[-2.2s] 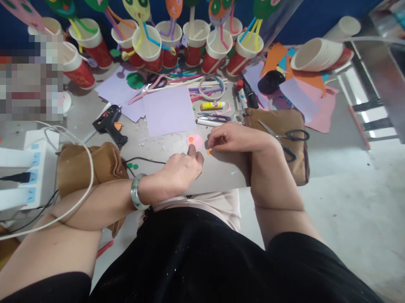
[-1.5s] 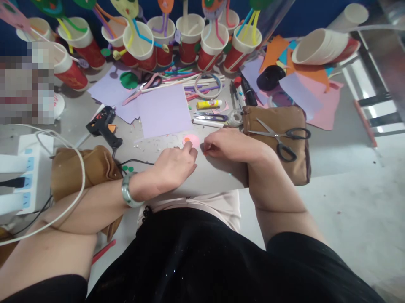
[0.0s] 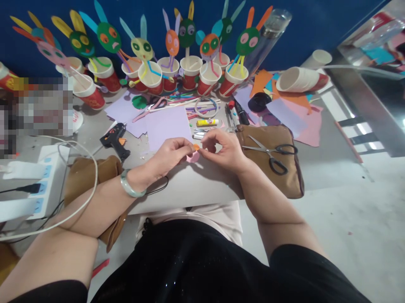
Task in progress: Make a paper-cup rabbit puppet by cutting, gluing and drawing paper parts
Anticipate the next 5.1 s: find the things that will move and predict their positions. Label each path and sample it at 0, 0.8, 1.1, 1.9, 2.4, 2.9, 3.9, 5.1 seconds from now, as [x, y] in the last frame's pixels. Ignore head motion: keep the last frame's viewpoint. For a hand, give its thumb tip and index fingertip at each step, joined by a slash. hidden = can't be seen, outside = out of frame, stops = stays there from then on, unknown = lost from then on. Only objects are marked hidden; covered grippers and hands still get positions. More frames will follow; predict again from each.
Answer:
left hand: [196, 149]/[192, 153] [195, 151]/[192, 156] [198, 152]/[194, 157] [193, 149]/[194, 160] [196, 179]/[194, 173] [199, 183]/[196, 172] [199, 184]/[196, 171] [200, 182]/[196, 169]
right hand: [197, 149]/[201, 145] [198, 149]/[198, 152] [200, 144]/[202, 146] [198, 146]/[201, 147] [199, 150]/[201, 153] [196, 152]/[198, 155] [196, 152]/[198, 155] [196, 150]/[200, 150]

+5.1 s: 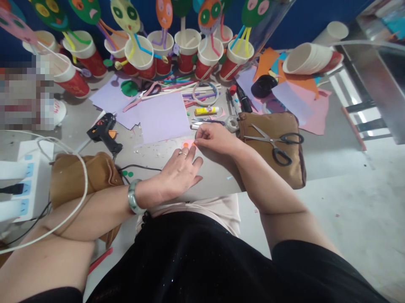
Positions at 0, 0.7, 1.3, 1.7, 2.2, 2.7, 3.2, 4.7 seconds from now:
pink paper rabbit face: [189, 146] [189, 146] [190, 146] [189, 146] [194, 149] [192, 149] [193, 146] [198, 141]
left hand: [199, 176]/[195, 162] [200, 177]/[194, 164] [198, 180]/[195, 165] [197, 181]/[193, 166] [190, 149]/[188, 151] [188, 146]/[184, 141] [187, 146]/[186, 146] [198, 138]/[193, 142]
right hand: [195, 141]/[198, 142] [196, 139]/[200, 140] [196, 140]/[200, 141] [194, 144]/[199, 142] [200, 139]/[199, 141] [198, 141]/[197, 141] [198, 147]/[197, 144] [199, 134]/[203, 136]

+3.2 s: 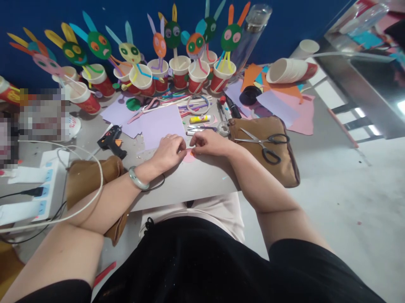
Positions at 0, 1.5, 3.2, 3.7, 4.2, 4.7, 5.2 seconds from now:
pink paper rabbit face: [189, 151] [192, 144] [171, 119] [167, 114] stops
black-handled scissors: [260, 141] [260, 141] [224, 108] [197, 127] [193, 129] stops
left hand: [184, 150]/[183, 150] [191, 142]/[187, 146] [179, 125]/[178, 125] [175, 118]/[174, 120] [177, 124]/[174, 125] stops
right hand: [194, 151]/[193, 148] [192, 138]/[196, 140] [223, 123]/[228, 117] [196, 137]/[208, 133] [194, 140]/[204, 136] stops

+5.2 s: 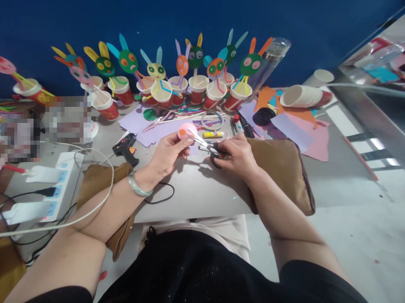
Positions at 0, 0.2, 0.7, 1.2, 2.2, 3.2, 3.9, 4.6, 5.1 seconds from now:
right hand: [210, 155]/[218, 153] [210, 155]/[218, 154] [208, 156]/[220, 155] [208, 156]/[222, 155] [209, 156]/[223, 155] [208, 157]/[223, 155] [210, 157]/[224, 156] stops

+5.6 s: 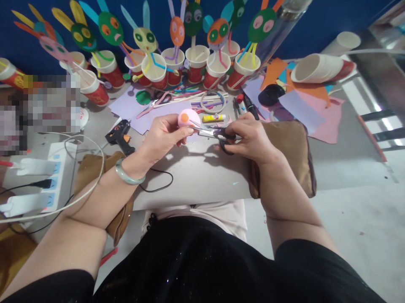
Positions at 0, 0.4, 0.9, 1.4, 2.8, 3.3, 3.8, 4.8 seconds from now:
pink paper rabbit face: [189, 120] [189, 121] [189, 124] [189, 124] [204, 134] [204, 133] [203, 137] [202, 138]
black-handled scissors: [214, 133] [215, 133] [214, 133] [215, 134] [231, 117] [230, 117] [233, 115] [230, 117]
left hand: [201, 127]/[193, 129] [198, 130]/[192, 131] [195, 131]/[193, 132] [195, 132]/[193, 132] [206, 138]/[195, 142] [199, 125]/[194, 139] [202, 140]/[193, 144] [205, 137]/[193, 143]
right hand: [215, 145]/[230, 140] [216, 144]/[232, 140] [216, 144]/[229, 141] [215, 144]/[233, 140] [205, 137]/[217, 131] [204, 137]/[217, 132] [207, 134]/[218, 130] [206, 139]/[215, 132]

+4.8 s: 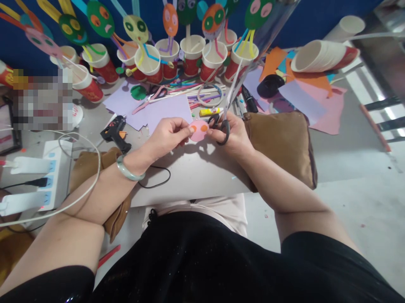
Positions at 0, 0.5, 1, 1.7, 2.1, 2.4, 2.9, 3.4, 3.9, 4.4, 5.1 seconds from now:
pink paper rabbit face: [199, 130] [200, 135] [200, 136] [202, 137] [200, 148] [198, 154] [197, 157] stops
small orange paper circle: [204, 128] hidden hidden hidden [204, 147] [203, 152] [201, 155] stops
black-handled scissors: [227, 108] [223, 112] [224, 112] [223, 113] [220, 111] [254, 115] [279, 124] [271, 122] [279, 120] [275, 120] [277, 117]
left hand: [202, 129]/[189, 136] [201, 132]/[191, 140] [203, 133]/[191, 140] [202, 136]/[193, 142] [195, 148]/[188, 152] [194, 155]/[187, 161] [192, 155]/[181, 161] [195, 157]/[181, 161] [192, 158]/[179, 160] [194, 158]/[179, 162] [197, 158]/[181, 164]
right hand: [202, 131]/[212, 125] [200, 134]/[213, 126] [202, 134]/[213, 126] [200, 137]/[214, 128] [203, 126]/[220, 122] [260, 127]/[269, 124] [278, 136]/[292, 133] [266, 135]/[270, 135] [272, 132]/[275, 135] stops

